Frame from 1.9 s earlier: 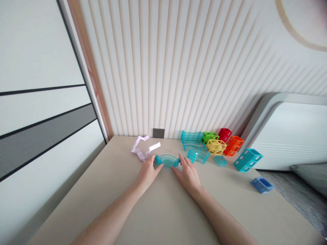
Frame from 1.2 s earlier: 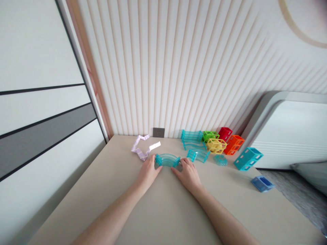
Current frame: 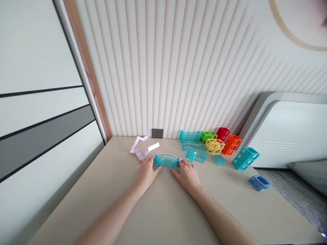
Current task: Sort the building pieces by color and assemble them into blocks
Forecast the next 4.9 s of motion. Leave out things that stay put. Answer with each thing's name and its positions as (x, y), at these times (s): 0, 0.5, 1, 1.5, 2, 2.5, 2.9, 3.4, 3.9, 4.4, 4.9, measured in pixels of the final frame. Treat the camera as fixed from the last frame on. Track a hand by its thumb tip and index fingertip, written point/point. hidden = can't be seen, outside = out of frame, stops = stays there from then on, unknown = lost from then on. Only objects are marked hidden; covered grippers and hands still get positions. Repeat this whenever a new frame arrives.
translucent teal curved track piece: (167, 161) (172, 163) (197, 168) (199, 166) stops
lilac and white snake puzzle: (139, 154) (139, 154) (139, 154) (139, 154) (139, 154) (140, 154) (150, 157) (156, 160) (159, 164) (162, 170) (160, 166)
left hand: (158, 166)/(156, 163) (164, 168)/(160, 165) (188, 173)/(183, 168) (191, 171)/(186, 167) (176, 163)/(174, 165) (135, 152)/(137, 148) (142, 153)/(140, 149) (147, 154)/(146, 149) (155, 158)/(154, 157) (156, 159)/(159, 158) (154, 157)/(156, 161)
right hand: (172, 168)/(177, 168) (178, 169)/(182, 170) (202, 174)/(205, 172) (205, 172)/(207, 168) (210, 179)/(212, 173) (160, 171)/(156, 170) (157, 171)/(155, 160) (163, 164)/(166, 153) (160, 173)/(159, 161) (159, 175)/(159, 167) (163, 176)/(159, 167)

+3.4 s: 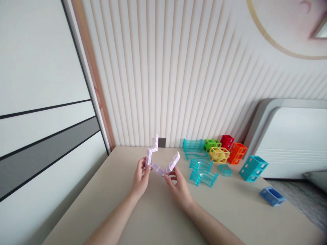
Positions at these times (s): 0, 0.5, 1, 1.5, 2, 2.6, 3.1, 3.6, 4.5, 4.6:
lilac and white snake puzzle: (158, 170) (162, 175) (166, 181) (163, 177) (159, 182) (161, 183) (161, 181) (161, 180) (150, 193) (150, 191)
left hand: (150, 164)/(148, 159) (157, 168)/(157, 167) (159, 169)/(162, 168) (156, 167)/(158, 172) (144, 160)/(151, 161) (148, 162)/(151, 161) (149, 161)/(150, 162) (148, 160)/(150, 160) (154, 166)/(154, 164) (155, 166)/(157, 167)
right hand: (166, 175)/(169, 163) (163, 184)/(162, 172) (162, 187)/(162, 178) (167, 188)/(162, 178) (166, 191)/(162, 183) (168, 189)/(164, 182) (166, 186)/(163, 181) (165, 186)/(163, 182) (161, 203)/(154, 193) (166, 190)/(161, 183)

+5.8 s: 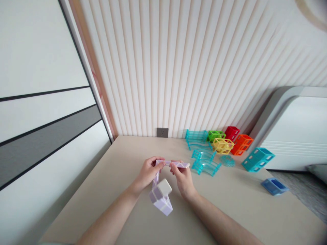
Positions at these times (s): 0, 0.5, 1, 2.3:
lilac and white snake puzzle: (157, 185) (164, 185) (159, 188) (159, 164)
left hand: (166, 162)/(165, 161) (164, 161)/(169, 166) (163, 160)/(169, 169) (148, 150)/(149, 152)
right hand: (171, 162)/(171, 166) (174, 161)/(174, 157) (174, 162)/(177, 156) (164, 176)/(163, 160)

